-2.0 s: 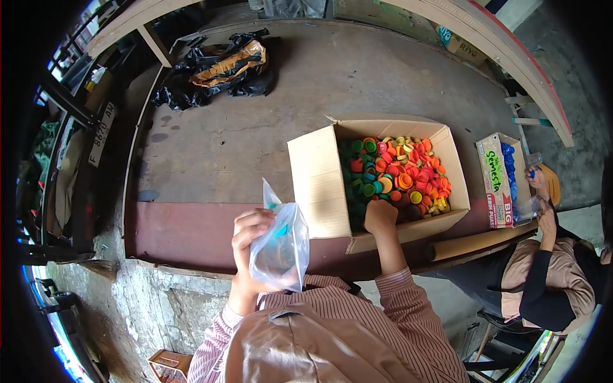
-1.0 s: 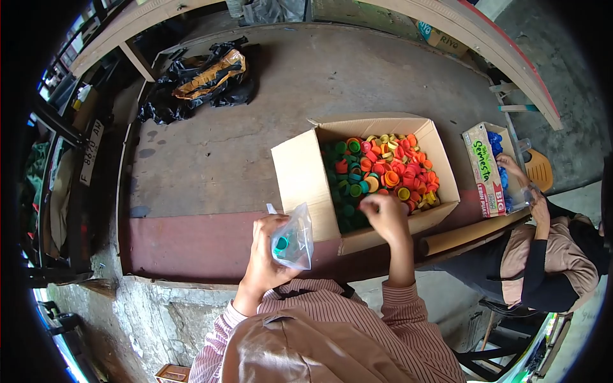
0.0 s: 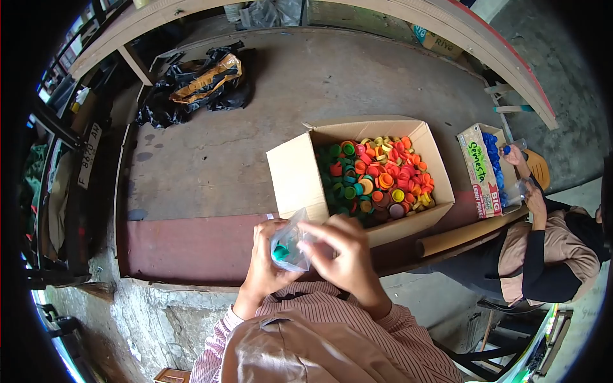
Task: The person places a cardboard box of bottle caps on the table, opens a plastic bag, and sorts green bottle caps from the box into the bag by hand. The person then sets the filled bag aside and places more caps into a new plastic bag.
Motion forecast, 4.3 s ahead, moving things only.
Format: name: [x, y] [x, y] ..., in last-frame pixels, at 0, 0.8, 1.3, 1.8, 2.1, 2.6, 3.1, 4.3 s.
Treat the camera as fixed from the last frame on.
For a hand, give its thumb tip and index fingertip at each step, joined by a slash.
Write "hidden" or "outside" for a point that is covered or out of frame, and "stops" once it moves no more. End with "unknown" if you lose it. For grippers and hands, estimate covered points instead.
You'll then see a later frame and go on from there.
teal bottle cap: hidden hidden hidden [363, 183] [315, 234] hidden hidden hidden
right hand: [311, 236]/[312, 220] [343, 219]/[351, 213] [357, 198]/[358, 177] [363, 188]/[368, 175] [324, 240]/[326, 217] [381, 186]/[381, 178] [342, 197]/[347, 182] [314, 226]/[314, 204]

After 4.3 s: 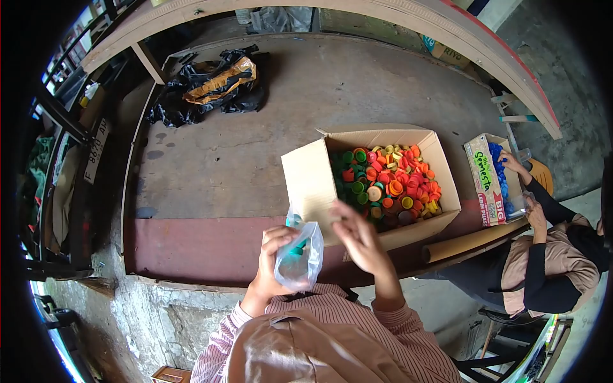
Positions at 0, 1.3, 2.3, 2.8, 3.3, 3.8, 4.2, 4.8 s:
clear plastic bag: [299, 254] [315, 230] [286, 246] [296, 235] stops
left hand: [316, 277]/[288, 237] [283, 243]/[257, 210] [269, 233]/[273, 245] [291, 244]/[285, 228] [286, 236]/[287, 225] stops
right hand: [330, 230]/[331, 209] [374, 217]/[364, 197] [345, 202]/[350, 199] [343, 194]/[349, 187] [317, 232]/[318, 226] [332, 220]/[334, 214] [349, 207]/[350, 195] [339, 212]/[343, 206]

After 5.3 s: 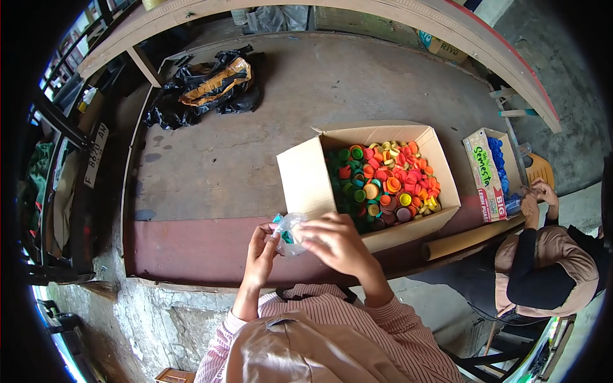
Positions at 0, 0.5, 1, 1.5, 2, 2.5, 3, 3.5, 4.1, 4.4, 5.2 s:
right hand: [309, 238]/[309, 228] [347, 215]/[349, 208] [302, 240]/[303, 232] [346, 210]/[351, 203] [328, 215]/[333, 199] [341, 206]/[345, 199] [349, 219]/[347, 217] [346, 215]/[346, 205] [311, 226]/[309, 215] [360, 209]/[363, 205] [306, 221]/[317, 218]

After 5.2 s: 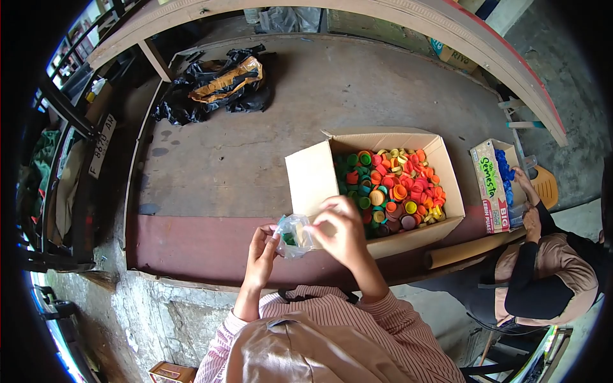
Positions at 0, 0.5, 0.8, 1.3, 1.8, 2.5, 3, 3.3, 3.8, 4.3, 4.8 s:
green bottle cap: hidden hidden [355, 215] [287, 238] hidden hidden hidden hidden hidden hidden hidden
teal bottle cap: hidden hidden hidden hidden hidden hidden hidden hidden hidden [358, 208] [309, 225]
right hand: [313, 225]/[325, 222] [363, 230]/[363, 228] [363, 214]/[363, 212] [312, 226]/[309, 219] [355, 220]/[354, 220] [330, 234]/[335, 216] [364, 212]/[363, 205] [363, 221]/[361, 220] [362, 220]/[358, 216] [356, 216]/[356, 206] [316, 231]/[317, 217]

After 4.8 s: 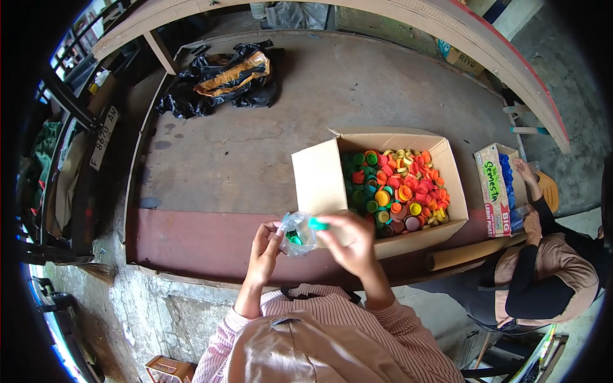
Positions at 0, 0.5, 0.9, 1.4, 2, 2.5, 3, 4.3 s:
clear plastic bag: [297, 235] [300, 233] [297, 233] [292, 232] [272, 233] [316, 211] [285, 226] [297, 234]
green bottle cap: hidden hidden [361, 197] [289, 231] [270, 234] [326, 210] [286, 229] hidden
left hand: [279, 232]/[281, 225] [282, 232]/[284, 224] [279, 232]/[282, 224] [273, 225]/[277, 219] [248, 225]/[276, 210] [262, 227]/[263, 206] [275, 231]/[274, 218] [283, 239]/[281, 224]
right hand: [324, 230]/[325, 217] [361, 216]/[363, 205] [364, 198]/[366, 194] [312, 230]/[302, 220] [298, 227]/[280, 213] [377, 198]/[367, 180] [307, 227]/[296, 208] [374, 214]/[376, 209]

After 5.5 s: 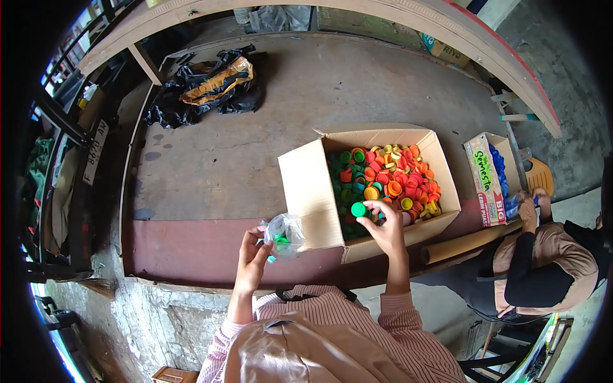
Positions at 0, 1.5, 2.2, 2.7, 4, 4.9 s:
right hand: [359, 221]/[365, 207] [294, 243]/[293, 240] [360, 210]/[367, 206] [290, 245]/[287, 234] [290, 242]/[282, 232] [359, 214]/[360, 207]

